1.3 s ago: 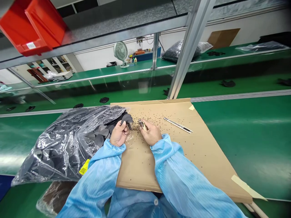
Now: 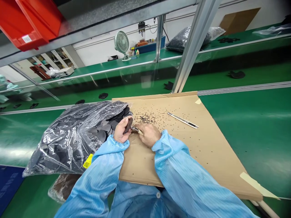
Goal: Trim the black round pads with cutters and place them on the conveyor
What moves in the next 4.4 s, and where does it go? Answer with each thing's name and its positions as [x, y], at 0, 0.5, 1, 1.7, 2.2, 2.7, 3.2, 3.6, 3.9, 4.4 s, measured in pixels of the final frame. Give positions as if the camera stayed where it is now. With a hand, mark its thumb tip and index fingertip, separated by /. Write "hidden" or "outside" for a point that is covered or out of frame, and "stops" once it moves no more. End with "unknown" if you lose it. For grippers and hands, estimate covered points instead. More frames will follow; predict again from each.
small cutters with cream handles: [137, 130] [144, 121] [145, 114] [141, 102] [149, 119] [151, 119] [149, 121] [150, 120] [149, 119] [144, 125]
black U-shaped pad: [128, 125] [128, 121] [152, 132] [145, 124] [133, 119] [135, 122] [135, 123] [135, 124] [136, 125] [135, 122]
dark oval insert pad: hidden hidden hidden [139, 107] [143, 119] [142, 123] [138, 123] [137, 124] [137, 125] [135, 122]
left hand: [130, 118]/[131, 117] [129, 116]/[129, 115] [133, 131]/[137, 125] [133, 128]/[137, 124] [132, 120]/[132, 116] [138, 124]/[136, 116] [137, 123]/[136, 117] [137, 124]/[137, 120] [138, 125]/[137, 121] [135, 121]/[136, 120]
right hand: [140, 133]/[134, 130] [141, 124]/[138, 121] [137, 118]/[139, 116] [134, 106]/[137, 104] [140, 121]/[142, 118] [143, 121]/[144, 121] [141, 121]/[144, 123] [139, 123]/[143, 120] [138, 124]/[144, 121] [138, 125]/[136, 123]

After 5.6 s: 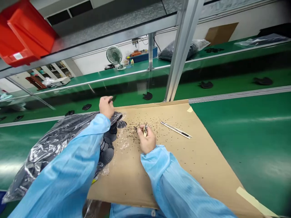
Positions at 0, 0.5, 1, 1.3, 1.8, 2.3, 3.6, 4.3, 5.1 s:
small cutters with cream handles: [145, 130] [148, 130] [148, 128] [150, 128] [135, 135] [134, 137] [135, 138] [131, 142] [130, 142]
black U-shaped pad: [147, 96] [151, 94] [141, 106] [127, 123] [115, 138] [113, 138] [117, 136] [117, 141] [119, 143]
left hand: [115, 104]/[113, 98] [146, 97]/[140, 94] unknown
right hand: [139, 129]/[140, 128] [143, 126]/[143, 127] [143, 125]/[142, 126] [143, 126]/[142, 125] [134, 137]/[131, 133] [135, 138]/[131, 135] [132, 140]/[129, 138] [131, 143]/[128, 142] [133, 145]/[131, 144]

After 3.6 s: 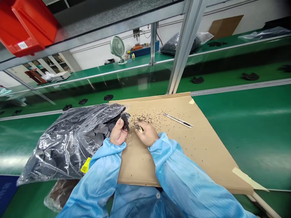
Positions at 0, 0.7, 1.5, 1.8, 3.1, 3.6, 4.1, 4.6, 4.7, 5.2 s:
small cutters with cream handles: [139, 128] [135, 131] [134, 132] [134, 133] [103, 133] [102, 130] [145, 123] stops
black U-shaped pad: [126, 121] [124, 127] [126, 128] [127, 129] hidden hidden [130, 121] [131, 123] stops
dark oval insert pad: hidden hidden hidden hidden hidden hidden [140, 119] [135, 124] stops
left hand: [125, 119]/[124, 117] [126, 119]/[128, 120] stops
right hand: [137, 129]/[133, 128] [136, 133]/[132, 132] [137, 134]/[135, 133] [138, 136]/[135, 135] [108, 134]/[104, 134] [105, 132]/[104, 131] [138, 121]/[136, 124] [138, 123]/[141, 123] [138, 123]/[141, 123] [136, 125]/[138, 121]

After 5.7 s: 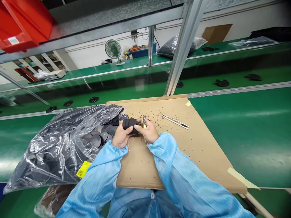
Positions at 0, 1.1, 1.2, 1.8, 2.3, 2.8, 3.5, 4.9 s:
small cutters with cream handles: [144, 122] [149, 120] [150, 119] [155, 120] [154, 120] [152, 120] [139, 125] [142, 122]
black U-shaped pad: [130, 125] [128, 115] [124, 103] [116, 95] stops
black U-shaped pad: [180, 85] [180, 85] [180, 85] [180, 85] [171, 80] [161, 75] [124, 123] [123, 123]
dark oval insert pad: [132, 125] [129, 115] [124, 103] [116, 95] stops
left hand: [133, 126]/[133, 120] [129, 114]/[124, 107] [124, 105]/[120, 98] [147, 95]/[146, 92] unknown
right hand: [134, 126]/[136, 122] [142, 120]/[142, 119] [143, 118]/[143, 118] [149, 116]/[148, 118] unknown

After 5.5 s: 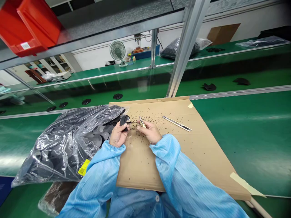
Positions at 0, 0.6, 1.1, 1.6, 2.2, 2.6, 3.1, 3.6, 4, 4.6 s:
small cutters with cream handles: [142, 124] [136, 132] [136, 134] [135, 135] [145, 126] [149, 124] [133, 127] [120, 123] [147, 119] [148, 124]
black U-shaped pad: [124, 122] [128, 126] [125, 129] [126, 130] [128, 123] [122, 121] [100, 124] [98, 124] [119, 123] [120, 121]
dark oval insert pad: hidden hidden hidden hidden hidden hidden hidden hidden [136, 117] [133, 122]
left hand: [127, 125]/[125, 120] [127, 123]/[127, 119] [127, 123]/[128, 120] [128, 124]/[129, 121] [126, 122]/[126, 120] [126, 123]/[122, 120] [103, 119]/[104, 121] [105, 120]/[107, 121] [126, 121]/[126, 122] [128, 122]/[125, 120]
right hand: [137, 127]/[136, 122] [135, 135]/[130, 129] [135, 136]/[130, 132] [137, 137]/[131, 133] [141, 122]/[138, 122] [142, 124]/[144, 122] [131, 129]/[129, 128] [121, 124]/[118, 122] [141, 122]/[142, 118] [141, 125]/[141, 120]

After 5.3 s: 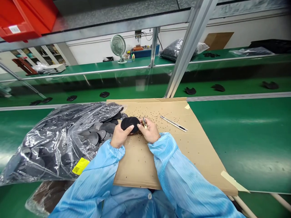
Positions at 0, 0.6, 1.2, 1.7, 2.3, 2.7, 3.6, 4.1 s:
small cutters with cream handles: [145, 124] [142, 125] [142, 125] [140, 130] [140, 130] [148, 124] [152, 123] [152, 121]
black U-shaped pad: [129, 125] [131, 126] [131, 127] [130, 123] [132, 124] [129, 122] [132, 96] [132, 96]
dark oval insert pad: [133, 125] [133, 126] [132, 127] [130, 123] [132, 124] [130, 122] [132, 96] [132, 96]
left hand: [133, 126]/[132, 120] [133, 126]/[133, 122] [134, 128]/[135, 124] [130, 123]/[131, 120] [132, 125]/[133, 124] [130, 121]/[128, 119] [128, 119]/[131, 115] [130, 121]/[132, 115]
right hand: [138, 124]/[139, 123] [134, 127]/[135, 122] [133, 127]/[137, 126] [133, 128]/[131, 123] [136, 128]/[132, 127] [141, 121]/[139, 121] [149, 117]/[146, 120] [148, 117]/[145, 119]

